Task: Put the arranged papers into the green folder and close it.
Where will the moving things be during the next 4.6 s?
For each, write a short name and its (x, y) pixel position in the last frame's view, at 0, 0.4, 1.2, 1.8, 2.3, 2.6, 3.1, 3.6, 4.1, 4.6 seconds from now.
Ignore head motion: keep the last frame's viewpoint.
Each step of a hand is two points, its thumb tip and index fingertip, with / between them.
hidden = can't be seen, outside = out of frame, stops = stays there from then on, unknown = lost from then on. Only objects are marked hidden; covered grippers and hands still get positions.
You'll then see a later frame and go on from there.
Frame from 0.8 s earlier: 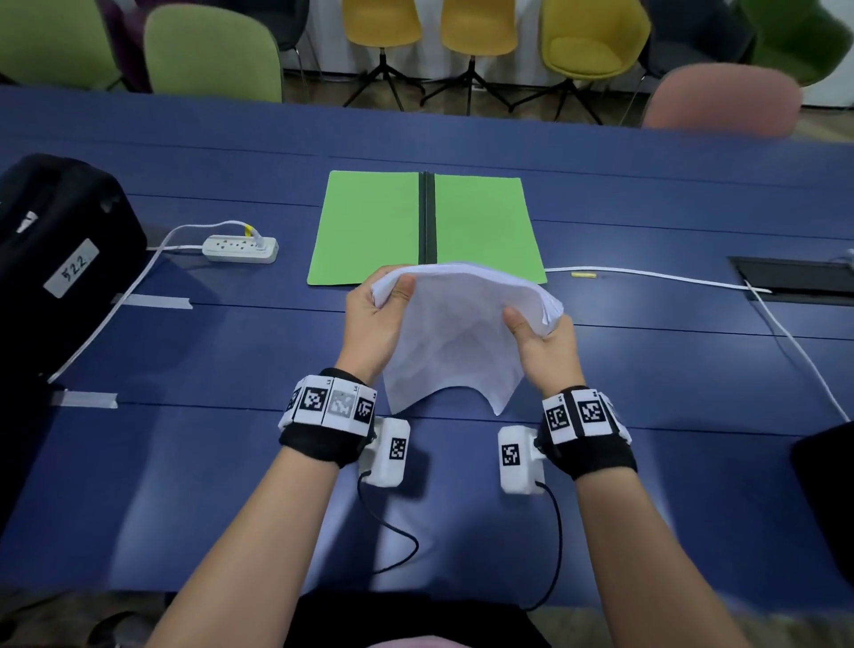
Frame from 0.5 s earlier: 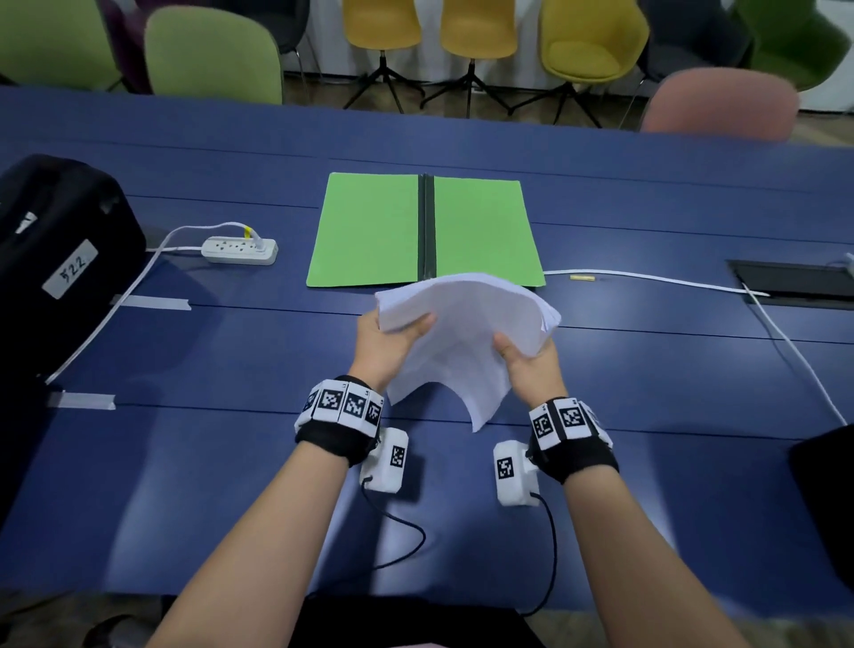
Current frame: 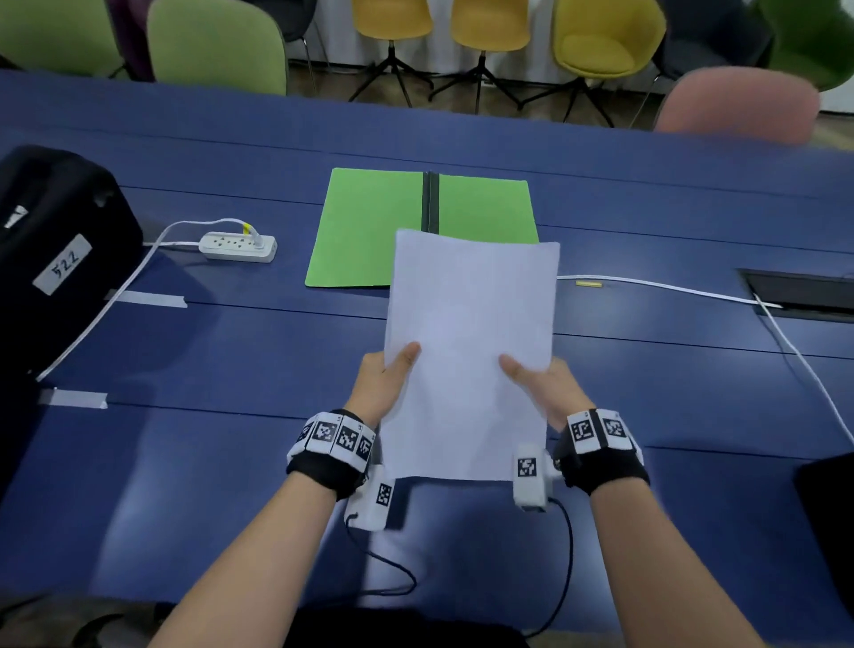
stack of white papers: (468, 354) (428, 374) (400, 384) (375, 356) (376, 407) (383, 413) (399, 435) (427, 415) (457, 453) (444, 452)
green folder with black spine: (430, 222) (430, 222) (427, 223) (458, 345) (456, 405) (466, 441) (477, 457) (318, 431) (368, 451) (373, 451)
left hand: (414, 341)/(424, 350) (385, 386)/(382, 377) (353, 393)/(353, 387) (331, 380)/(330, 374) (331, 424)/(324, 416) (337, 428)/(330, 418) (353, 441)/(345, 437) (376, 424)/(375, 414) (266, 457)/(205, 455) (259, 456)/(185, 464)
right hand: (503, 356)/(504, 350) (480, 369)/(479, 369) (531, 285)/(539, 284) (521, 440)/(535, 438) (510, 470)/(534, 452) (515, 508)/(531, 481) (511, 530)/(532, 509) (468, 408)/(484, 405) (483, 441)/(505, 439) (487, 445)/(504, 445)

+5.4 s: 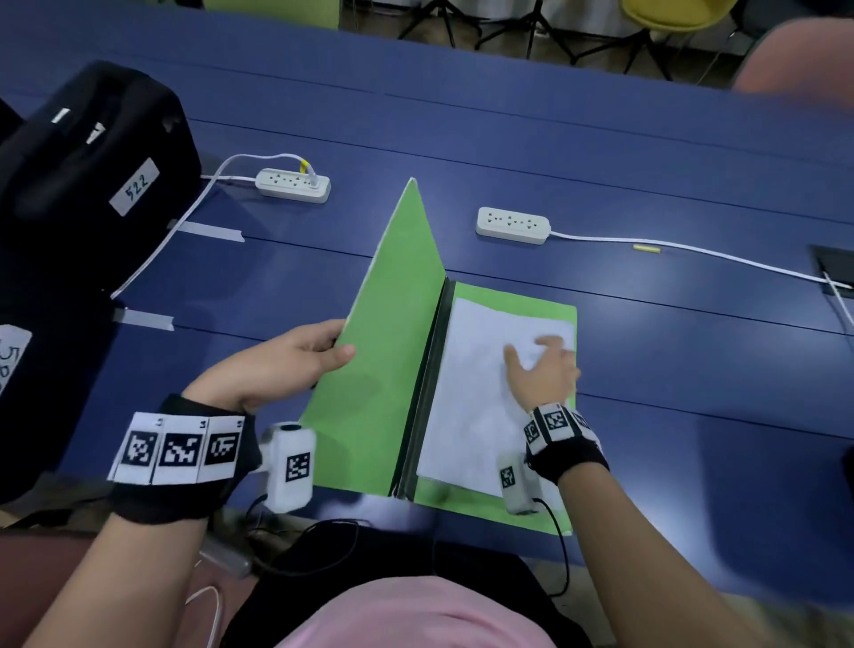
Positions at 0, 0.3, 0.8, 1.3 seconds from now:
green folder with black spine: (424, 385) (428, 403) (509, 407) (494, 398)
left hand: (356, 349)/(384, 330) (440, 376)/(452, 321) (437, 398)/(421, 397) (445, 387)/(413, 371)
right hand: (509, 346)/(535, 344) (420, 307)/(444, 336) (583, 406)/(586, 408) (551, 411)/(558, 404)

